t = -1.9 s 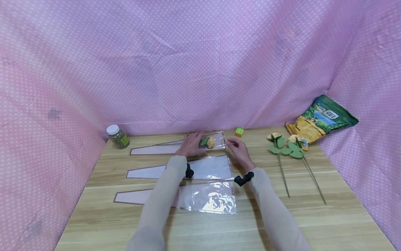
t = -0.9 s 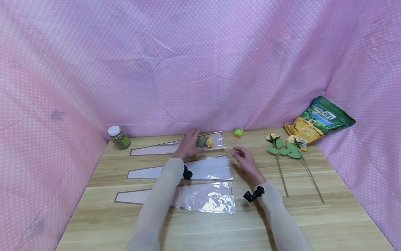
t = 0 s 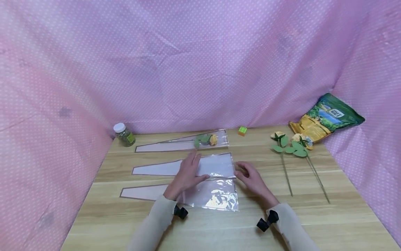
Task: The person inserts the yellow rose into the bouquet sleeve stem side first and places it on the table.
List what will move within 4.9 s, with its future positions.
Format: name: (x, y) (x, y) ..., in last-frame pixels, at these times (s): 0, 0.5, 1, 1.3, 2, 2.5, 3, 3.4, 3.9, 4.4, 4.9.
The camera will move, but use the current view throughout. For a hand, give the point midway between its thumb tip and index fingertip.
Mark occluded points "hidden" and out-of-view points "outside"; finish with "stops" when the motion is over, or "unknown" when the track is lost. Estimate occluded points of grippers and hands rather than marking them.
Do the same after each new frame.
left hand: (203, 165) (210, 177) (210, 179) unknown
right hand: (235, 169) (231, 175) (226, 175) (224, 173) (227, 157) (230, 154) (234, 152) (229, 153) (226, 156) (223, 159) (219, 157)

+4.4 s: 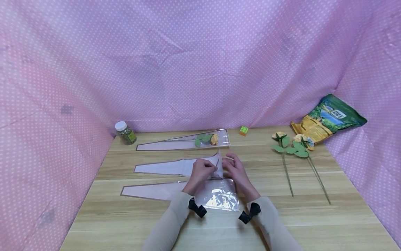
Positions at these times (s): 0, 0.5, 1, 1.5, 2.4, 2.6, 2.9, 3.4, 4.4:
right hand: (225, 159) (221, 156) (227, 157) (232, 160) (244, 158) (261, 155) (282, 155) (285, 161) (284, 162)

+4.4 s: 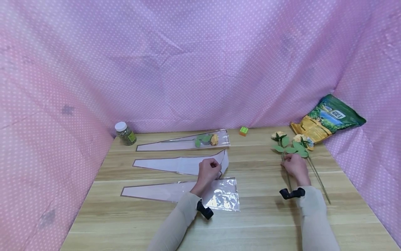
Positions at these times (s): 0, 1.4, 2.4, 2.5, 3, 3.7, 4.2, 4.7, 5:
yellow rose with leafy stem: (283, 155) (289, 149) (276, 144) (274, 144) (267, 145) (257, 148) (249, 153) (244, 155) (241, 156)
right hand: (284, 162) (286, 151) (266, 148) (265, 148) (258, 148) (249, 151) (241, 156) stops

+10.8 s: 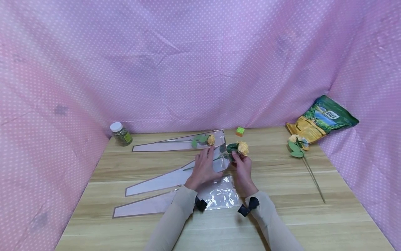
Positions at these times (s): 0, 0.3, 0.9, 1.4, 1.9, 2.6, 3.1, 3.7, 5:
yellow rose with leafy stem: (220, 157) (218, 158) (220, 159) (220, 161) (223, 160) (217, 163) (212, 165) (207, 167) (192, 170)
right hand: (233, 151) (231, 151) (231, 152) (232, 155) (239, 150) (242, 150) (240, 153) (236, 157) (230, 159)

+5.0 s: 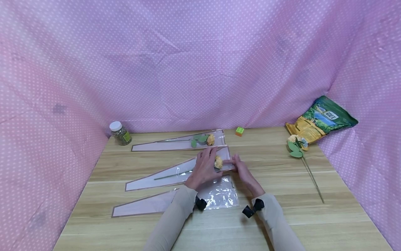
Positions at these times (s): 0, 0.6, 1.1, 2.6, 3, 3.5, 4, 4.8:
pale lavender bouquet sleeve: (182, 172) (181, 166) (181, 165) stops
yellow rose with leafy stem: (192, 170) (188, 166) stops
left hand: (220, 161) (216, 159) (215, 159) (210, 163) (213, 188) (213, 209) (213, 204) unknown
right hand: (230, 159) (226, 163) (226, 167) (236, 176) (234, 190) (230, 200) (226, 201) (223, 185)

